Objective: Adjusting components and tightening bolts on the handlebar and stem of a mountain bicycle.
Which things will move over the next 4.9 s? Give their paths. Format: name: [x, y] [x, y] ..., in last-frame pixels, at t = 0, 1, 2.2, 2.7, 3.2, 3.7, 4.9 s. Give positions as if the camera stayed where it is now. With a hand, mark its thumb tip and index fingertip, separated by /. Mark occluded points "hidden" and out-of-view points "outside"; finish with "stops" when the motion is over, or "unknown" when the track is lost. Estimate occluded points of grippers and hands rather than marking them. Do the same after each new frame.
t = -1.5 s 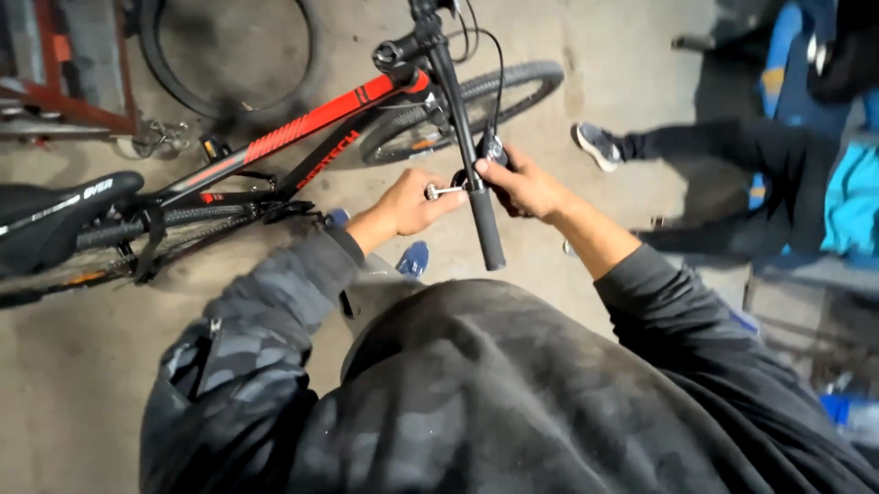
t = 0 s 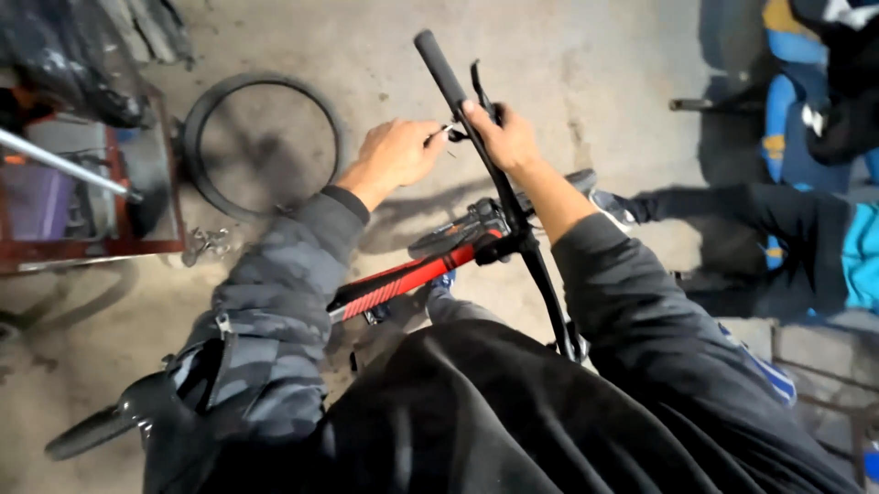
metal hex key tool: [448, 132] [455, 140] [439, 159] [427, 161] [406, 154] [422, 179] [444, 131]
left hand: [439, 140]/[427, 155] [444, 139]/[425, 140] [445, 140]/[446, 167] [438, 133]/[435, 164] [415, 121]/[412, 154] [437, 144]/[432, 175] [445, 121]/[432, 154]
right hand: [467, 110]/[483, 123] [468, 117]/[486, 128] [474, 130]/[493, 126] [578, 227]/[612, 192] unknown

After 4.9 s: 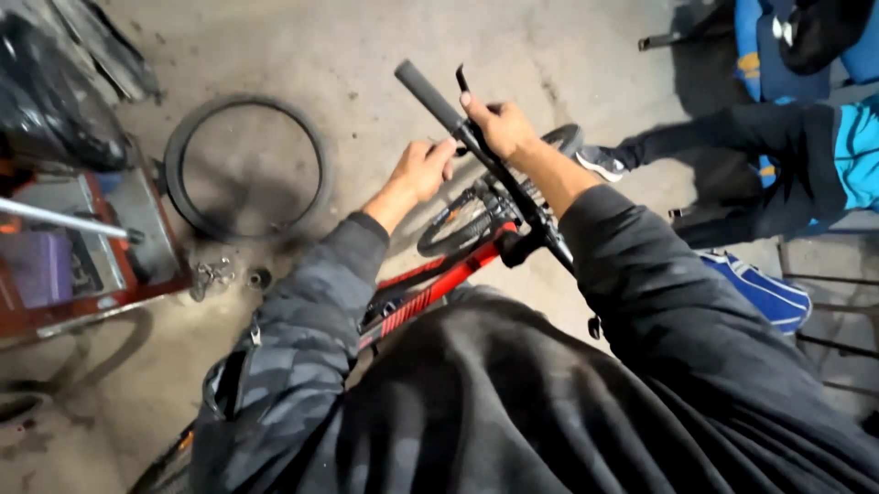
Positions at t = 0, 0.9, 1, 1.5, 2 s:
metal hex key tool: [455, 151] [469, 149] [476, 145] [443, 135] [435, 143]
left hand: [453, 141]/[449, 176] [470, 152]/[436, 167] [470, 150]/[443, 156] [444, 152]/[435, 141] [437, 152]/[431, 159]
right hand: [464, 100]/[473, 129] [621, 184]/[643, 155] [687, 225]/[709, 204] [697, 276]/[711, 268] [654, 222]/[672, 203]

